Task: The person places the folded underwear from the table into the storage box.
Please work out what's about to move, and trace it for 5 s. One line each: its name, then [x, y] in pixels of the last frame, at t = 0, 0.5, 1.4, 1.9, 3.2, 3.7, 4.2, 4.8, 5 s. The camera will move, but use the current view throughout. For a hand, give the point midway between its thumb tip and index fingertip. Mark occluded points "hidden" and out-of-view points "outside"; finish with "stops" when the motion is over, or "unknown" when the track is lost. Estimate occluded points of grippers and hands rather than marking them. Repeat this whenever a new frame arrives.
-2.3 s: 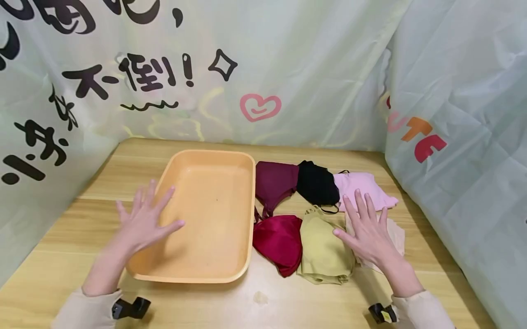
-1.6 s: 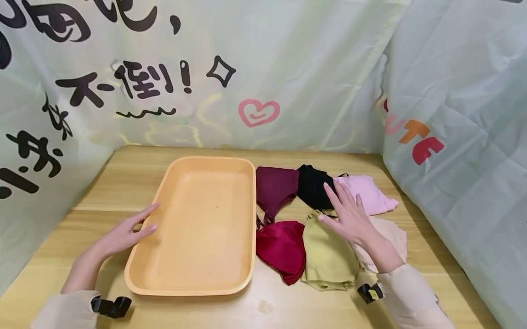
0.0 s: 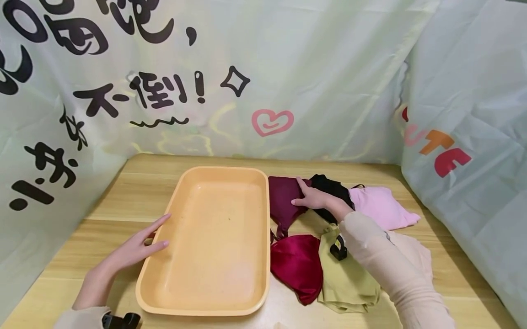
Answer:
dark purple folded bra: [284, 197] [284, 196] [284, 191] [293, 177] [234, 176] [231, 183] [229, 189] [224, 198] [222, 201]
right hand: [299, 189] [300, 185] [294, 183] [307, 168] [250, 167] [244, 176] [239, 182] [233, 191] [233, 195]

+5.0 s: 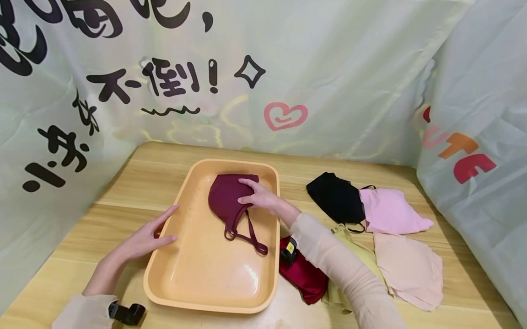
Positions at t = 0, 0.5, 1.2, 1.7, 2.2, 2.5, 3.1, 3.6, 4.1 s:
right hand: [242, 190] [242, 193] [249, 188] [257, 189] [270, 188] [278, 186] [295, 184] [311, 184] [325, 185]

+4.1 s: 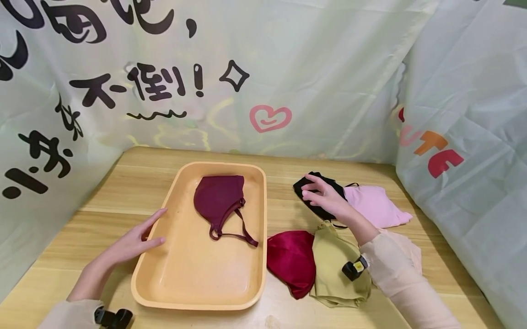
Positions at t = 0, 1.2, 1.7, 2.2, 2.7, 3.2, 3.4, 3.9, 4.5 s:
black folded bra: [321, 196] [321, 196] [321, 196] [317, 195] [314, 194] [316, 189] [316, 186] [310, 176] [299, 173]
right hand: [309, 183] [344, 185] [340, 187] [334, 192] [331, 191] [332, 185] [331, 181] [327, 172] [316, 171]

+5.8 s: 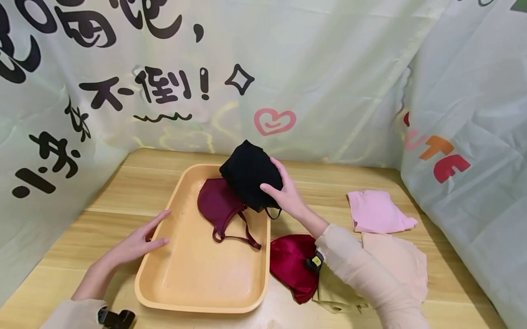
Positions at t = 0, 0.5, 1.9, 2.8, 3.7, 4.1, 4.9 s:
black folded bra: [252, 175] [237, 179] [223, 197] stops
right hand: [270, 171] [253, 172] [237, 187] [233, 182] [252, 184] [264, 187] [298, 186]

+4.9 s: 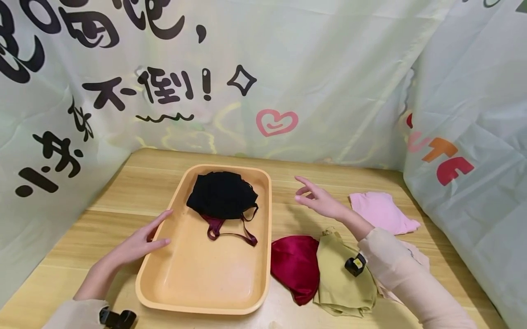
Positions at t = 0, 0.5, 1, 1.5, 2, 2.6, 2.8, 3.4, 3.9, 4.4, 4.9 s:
right hand: [299, 187] [313, 190] [324, 195] [336, 198] [346, 201] [360, 202] [364, 202] [377, 202] [389, 198] [384, 202] [383, 208]

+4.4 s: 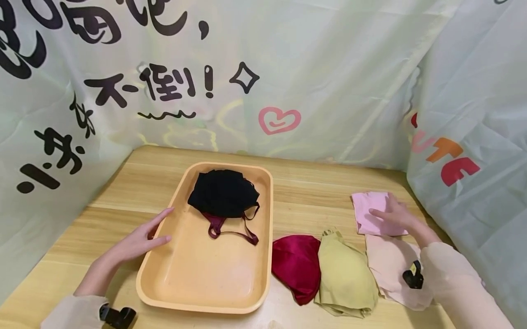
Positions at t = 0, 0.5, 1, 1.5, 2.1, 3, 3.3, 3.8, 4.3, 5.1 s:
pink folded bra: [378, 214] [375, 214] [372, 214] [371, 211] [363, 201] [346, 194] [341, 190] [323, 181] [305, 178] [289, 176]
right hand: [387, 202] [386, 208] [385, 208] [381, 206] [374, 194] [356, 188] [351, 182] [333, 174] [313, 171] [297, 169]

